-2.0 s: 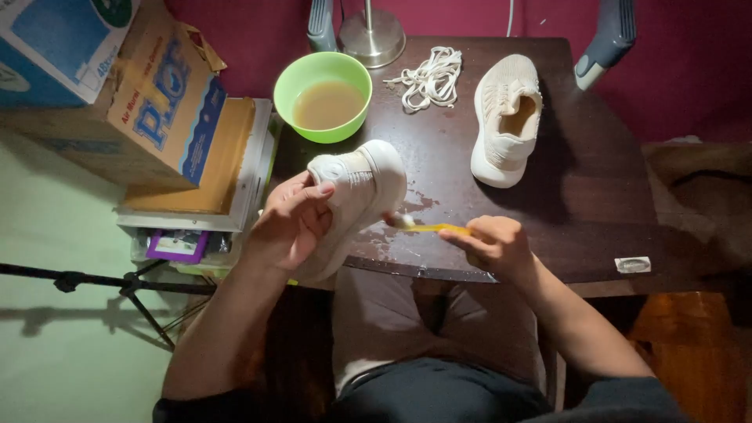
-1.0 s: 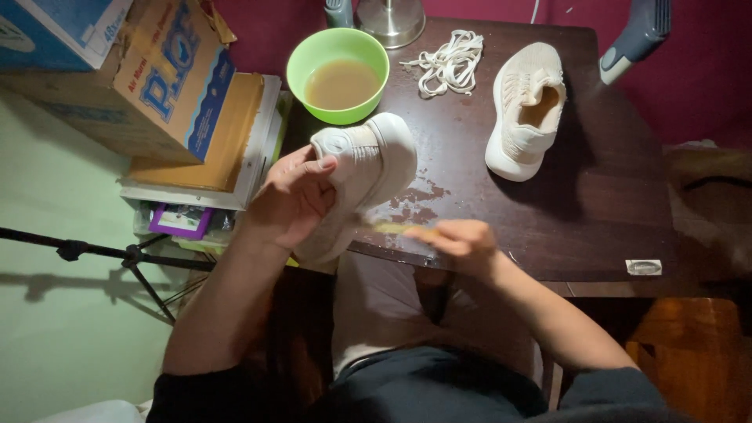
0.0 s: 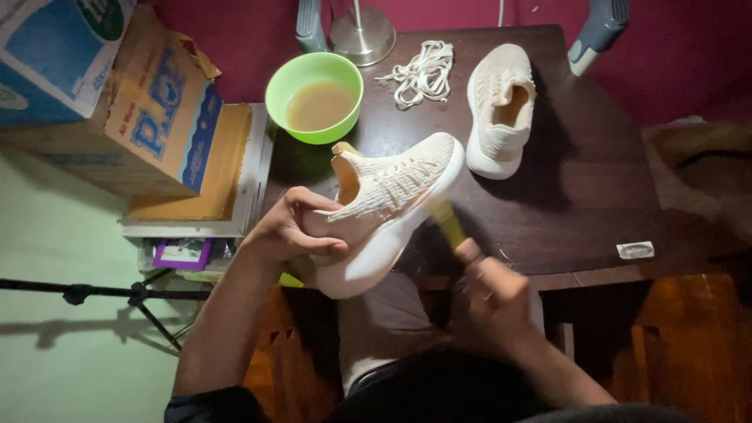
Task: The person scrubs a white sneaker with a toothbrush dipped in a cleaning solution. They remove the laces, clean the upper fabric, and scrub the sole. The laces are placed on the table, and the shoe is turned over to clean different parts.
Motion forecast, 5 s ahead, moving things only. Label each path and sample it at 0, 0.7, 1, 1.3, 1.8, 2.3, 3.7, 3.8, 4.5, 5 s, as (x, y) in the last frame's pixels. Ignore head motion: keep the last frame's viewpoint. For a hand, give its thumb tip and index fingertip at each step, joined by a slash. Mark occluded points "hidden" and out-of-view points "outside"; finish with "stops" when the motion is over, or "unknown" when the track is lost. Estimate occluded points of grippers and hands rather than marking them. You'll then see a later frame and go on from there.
white knit sneaker: (385, 209) (352, 248) (348, 247) (348, 249) (369, 278) (387, 297) (377, 269) (379, 267) (370, 261) (378, 269)
yellow toothbrush: (450, 226) (447, 218) (450, 208) (454, 204) (441, 201) (425, 217) (410, 235) (459, 187) (436, 216) (463, 199)
left hand: (344, 250)/(346, 231) (304, 295)/(313, 274) (293, 294)/(303, 275) (291, 299)/(300, 277) (383, 366)/(378, 378) (427, 377)/(417, 361) (375, 324)/(373, 312) (375, 327)/(376, 314) (362, 330)/(352, 332) (381, 336)/(375, 312)
right hand: (469, 273)/(464, 245) (484, 260)/(463, 235) (482, 255)/(468, 226) (483, 253)/(470, 225) (492, 262)/(461, 221) (483, 268)/(445, 228) (480, 278)/(434, 243) (498, 245)/(477, 202) (496, 278)/(461, 235) (506, 265)/(483, 226)

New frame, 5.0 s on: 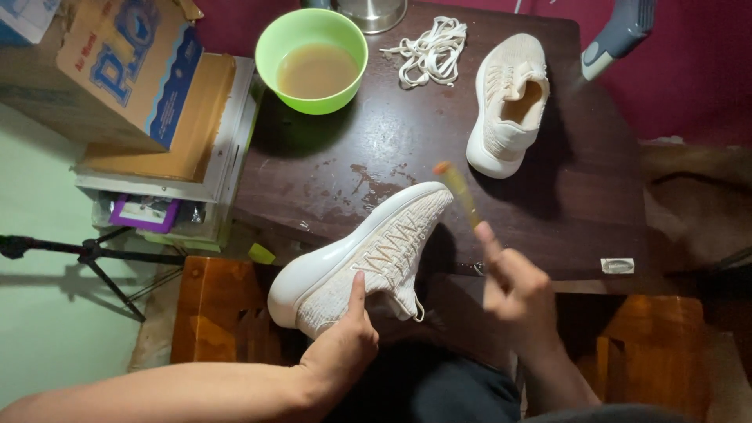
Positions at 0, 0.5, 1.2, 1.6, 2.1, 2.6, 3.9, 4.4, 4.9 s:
white knit sneaker: (362, 258) (363, 265) (366, 257) (354, 207) (360, 200) (358, 205) (406, 206) (392, 220) (377, 200)
yellow toothbrush: (463, 197) (442, 209) (398, 240) (417, 167) (414, 161) (417, 170) (547, 194) (556, 189) (542, 196)
left hand: (359, 329)/(355, 303) (366, 339)/(357, 324) (370, 336)/(367, 310) (359, 268)/(349, 260) (361, 268)/(355, 257) (360, 269)/(353, 262) (369, 276)/(368, 252) (364, 269)/(366, 250) (352, 258)/(352, 239)
right hand: (496, 271)/(481, 228) (480, 276)/(457, 227) (468, 298)/(427, 258) (460, 226)/(437, 188) (451, 211)/(431, 172) (450, 218)/(427, 205) (541, 235)/(526, 213) (554, 234)/(537, 219) (563, 240)/(528, 218)

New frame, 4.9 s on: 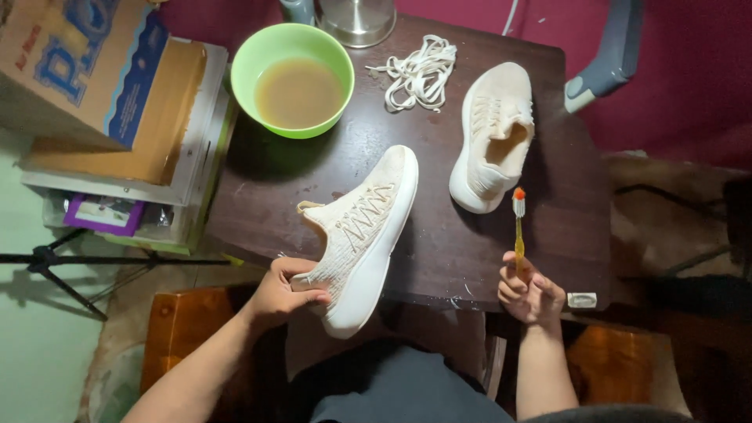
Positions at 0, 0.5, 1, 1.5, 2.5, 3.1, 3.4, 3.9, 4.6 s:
white knit sneaker: (360, 237) (472, 205) (585, 148) (566, 153) (547, 159) stops
white knit sneaker: (492, 136) (492, 136) (492, 136) (492, 136) (459, 155) (349, 235) (353, 234) stops
yellow toothbrush: (519, 235) (586, 240) (609, 259) (585, 269) (540, 252) (448, 237) (384, 248) (346, 287) (418, 225)
left hand: (332, 298)/(332, 278) (453, 306)/(480, 288) (571, 211)/(594, 208) (543, 213)/(574, 205) (442, 188)/(437, 155) (298, 278)/(279, 268) (301, 273)/(294, 263) (303, 272)/(295, 263) (300, 260)/(273, 266)
right hand: (536, 280)/(505, 254) (542, 281)/(550, 269) (558, 279)/(561, 278) (543, 284)/(550, 280) (516, 274)/(525, 266) (471, 272)/(460, 257) (433, 310)/(405, 262) (401, 324)/(369, 298) (446, 280)/(432, 245)

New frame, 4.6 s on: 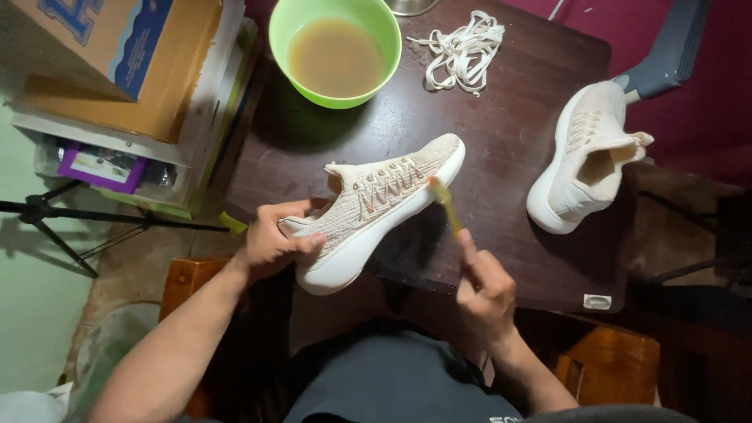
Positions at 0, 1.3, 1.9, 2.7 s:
yellow toothbrush: (450, 211) (429, 238) (466, 207) (454, 200)
left hand: (324, 236)/(295, 240) (337, 246)/(307, 243) (347, 266)/(314, 266) (359, 270)/(323, 267)
right hand: (473, 269)/(465, 233) (468, 282)/(445, 247) (485, 257)/(478, 222) (462, 212)/(455, 190)

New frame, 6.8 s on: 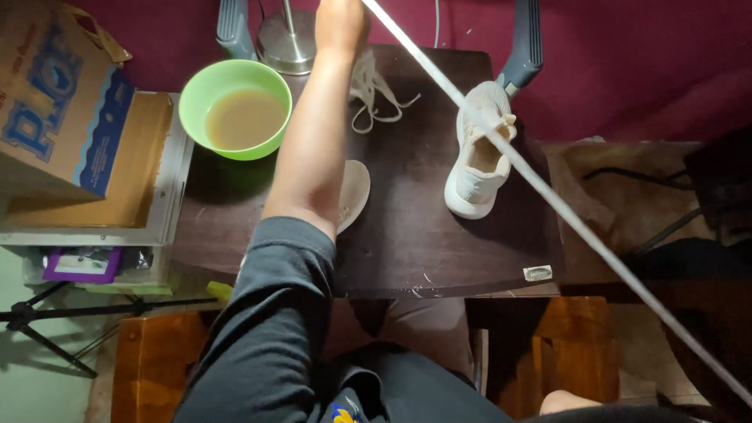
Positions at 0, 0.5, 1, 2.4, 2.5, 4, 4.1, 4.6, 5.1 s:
white knit sneaker: (353, 194) (353, 194) (353, 194) (295, 210) (292, 206) (307, 214) (303, 215) (310, 212) (292, 212)
yellow toothbrush: hidden hidden (624, 295) (363, 217) (358, 221) hidden hidden (429, 75) (342, 212)
white shoelace: (470, 112) (475, 160) (485, 247) (419, 256) (416, 253) (403, 42) (388, 63) (386, 88) (386, 88)

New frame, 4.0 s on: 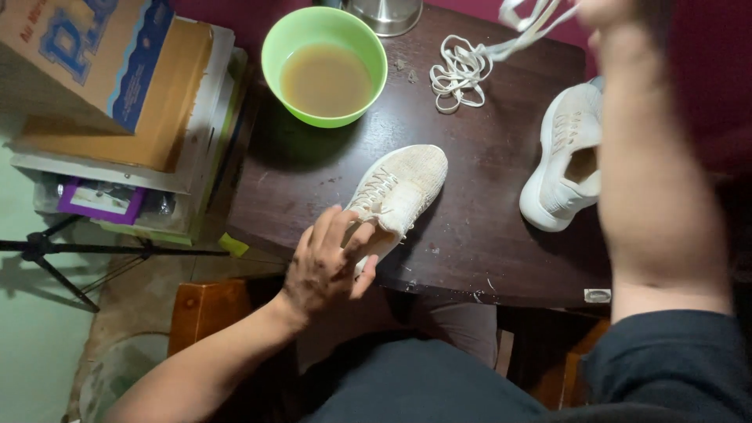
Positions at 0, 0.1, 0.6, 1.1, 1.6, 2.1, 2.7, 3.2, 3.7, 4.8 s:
yellow toothbrush: hidden hidden (542, 72) (422, 204) (432, 192) (328, 262) (317, 203) (335, 56) (353, 91) (363, 75)
white shoelace: (526, 29) (499, 49) (480, 74) stops
left hand: (373, 259)/(373, 225) (358, 251)/(369, 240) (367, 260)/(384, 205) (405, 272)/(401, 226) (400, 285)/(398, 238) (379, 276)/(380, 231) (396, 272)/(379, 245) (393, 271)/(401, 228) (388, 270)/(394, 224) (394, 267)/(395, 222)
right hand: outside (528, 10)/(518, 18) (530, 117)/(541, 134) (464, 248)/(445, 213) (483, 233)/(458, 199) (363, 284)/(355, 275) (352, 244)/(338, 240) (360, 85)/(344, 52) (379, 105)/(383, 103) (402, 114)/(379, 85)

